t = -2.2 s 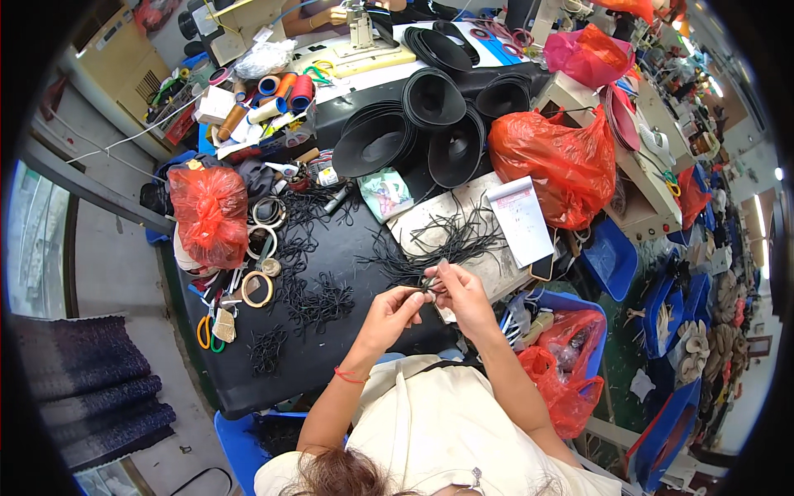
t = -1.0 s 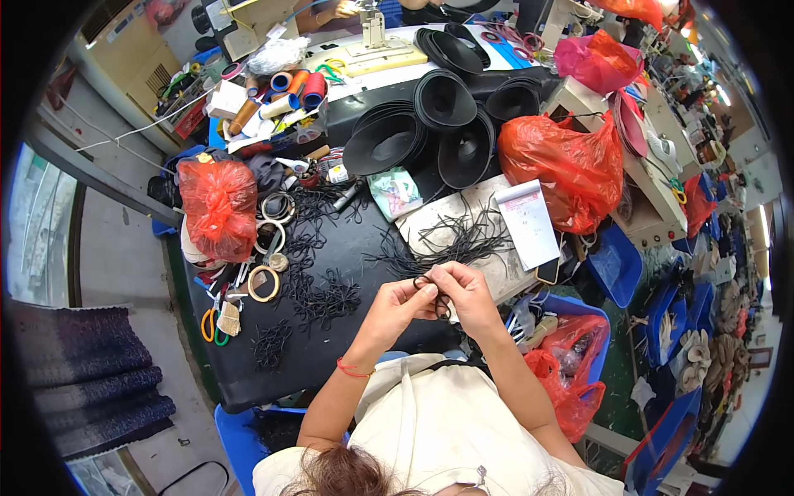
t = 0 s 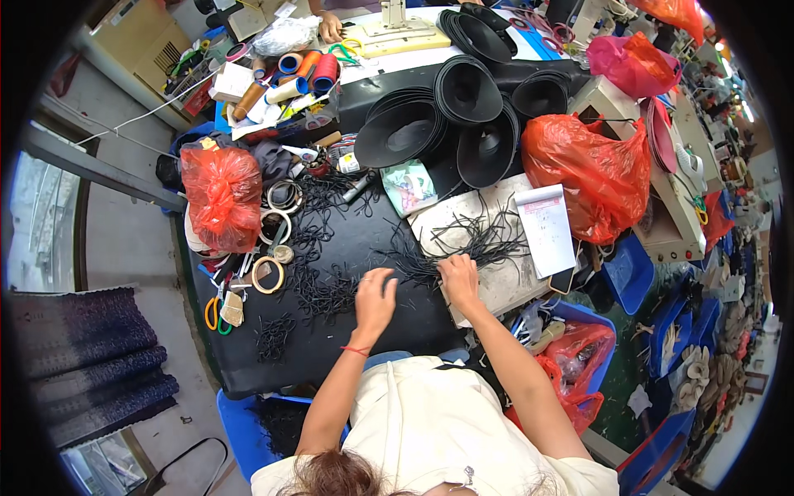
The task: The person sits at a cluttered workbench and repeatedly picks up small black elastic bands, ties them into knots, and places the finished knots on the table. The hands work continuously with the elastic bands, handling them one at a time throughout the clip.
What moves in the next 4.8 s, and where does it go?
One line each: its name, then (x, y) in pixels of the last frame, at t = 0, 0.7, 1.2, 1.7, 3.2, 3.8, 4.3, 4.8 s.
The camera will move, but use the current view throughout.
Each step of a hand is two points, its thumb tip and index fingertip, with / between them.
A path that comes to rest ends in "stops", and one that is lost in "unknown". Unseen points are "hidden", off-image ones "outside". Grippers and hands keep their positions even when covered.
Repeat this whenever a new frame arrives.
black elastic band: hidden hidden (491, 248) (451, 272) (449, 293) (434, 284) (436, 280) (445, 302)
left hand: (392, 281)/(388, 270) (429, 248)/(432, 238) (427, 272)/(430, 271) (441, 266)/(446, 266) (444, 299)/(452, 282) (427, 284)/(428, 275) (434, 291)/(431, 277) (446, 317)/(445, 290)
right hand: (441, 270)/(440, 264) (448, 256)/(449, 252) (496, 251)/(499, 249) (468, 262)/(470, 261) (457, 294)/(454, 292) (442, 298)/(434, 298) (435, 289)/(439, 292) (453, 281)/(451, 286)

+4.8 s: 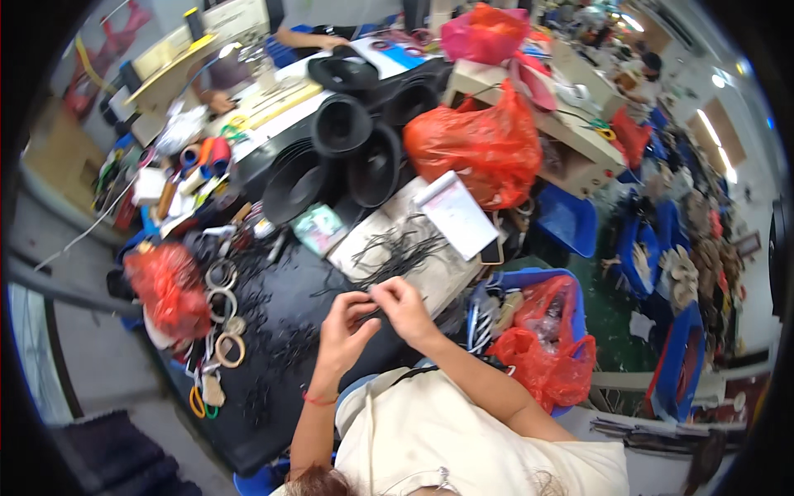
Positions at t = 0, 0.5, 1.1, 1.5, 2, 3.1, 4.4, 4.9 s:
black elastic band: (371, 310) (381, 304) (382, 312) (382, 309) (375, 308) (379, 301) (371, 305) (312, 331)
left hand: (376, 321)/(366, 299) (371, 311)/(370, 304) (385, 315)/(380, 307) (380, 320)/(379, 312) (378, 315)/(376, 315) (375, 310)/(378, 312) (364, 307)/(371, 309) (322, 332)/(317, 330)
right hand: (371, 289)/(372, 294) (399, 270)/(394, 282) (380, 289)/(381, 301) (385, 286)/(386, 295) (377, 293)/(387, 304) (383, 283)/(385, 290) (381, 298)/(373, 303) (386, 301)/(384, 302)

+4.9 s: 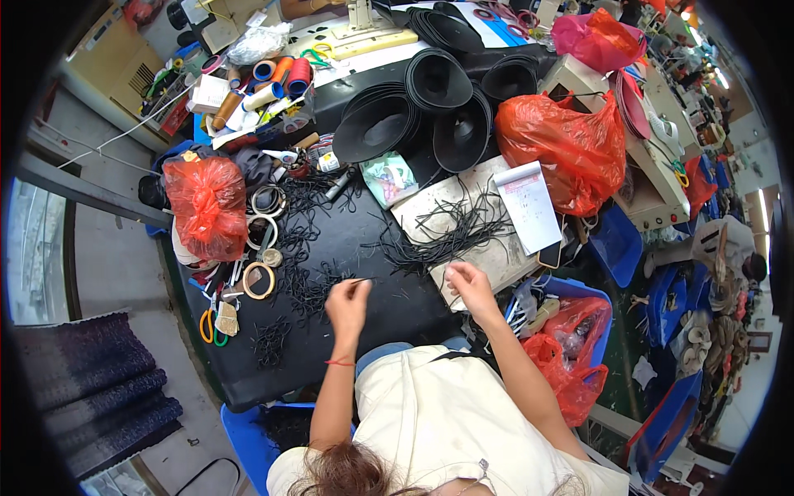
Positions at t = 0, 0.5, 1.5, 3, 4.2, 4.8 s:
black elastic band: hidden (419, 291) (422, 270) (422, 280) (452, 292) (439, 280)
left hand: (368, 286)/(363, 282) (406, 295)/(408, 280) (413, 267)/(420, 266) (417, 278)/(418, 269) (447, 302)/(451, 297) (443, 286)/(445, 285)
right hand: (446, 274)/(441, 274) (423, 294)/(426, 292) (437, 279)/(433, 270) (431, 291)/(424, 287) (456, 263)/(452, 269) (454, 277)/(450, 277)

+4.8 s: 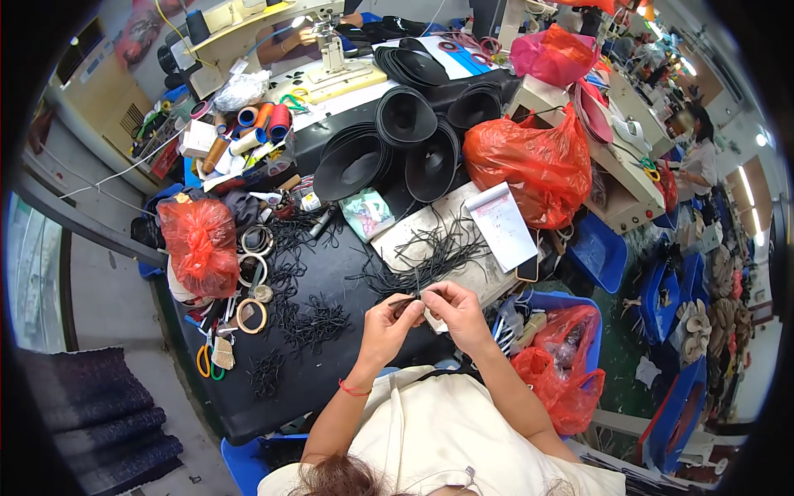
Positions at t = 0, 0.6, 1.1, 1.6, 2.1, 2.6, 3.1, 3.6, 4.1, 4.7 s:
black elastic band: (416, 299) (421, 306) (422, 298) (414, 300) (411, 301) (399, 288) (418, 308) (419, 313) (414, 297) (413, 306)
left hand: (419, 304)/(422, 304) (422, 312)/(428, 313) (421, 311)/(427, 310) (410, 302)/(415, 306) (406, 300)/(415, 310) (395, 286)/(407, 283) (416, 306)/(423, 312) (420, 312)/(425, 317) (405, 299)/(409, 292) (398, 302)/(412, 303)
right hand: (428, 295)/(425, 295) (428, 293)/(420, 296) (430, 278)/(427, 284) (422, 302)/(417, 298) (425, 309)/(417, 302) (440, 287)/(439, 281) (425, 284)/(418, 295) (425, 288)/(418, 301) (437, 285)/(424, 289) (430, 285)/(417, 296)

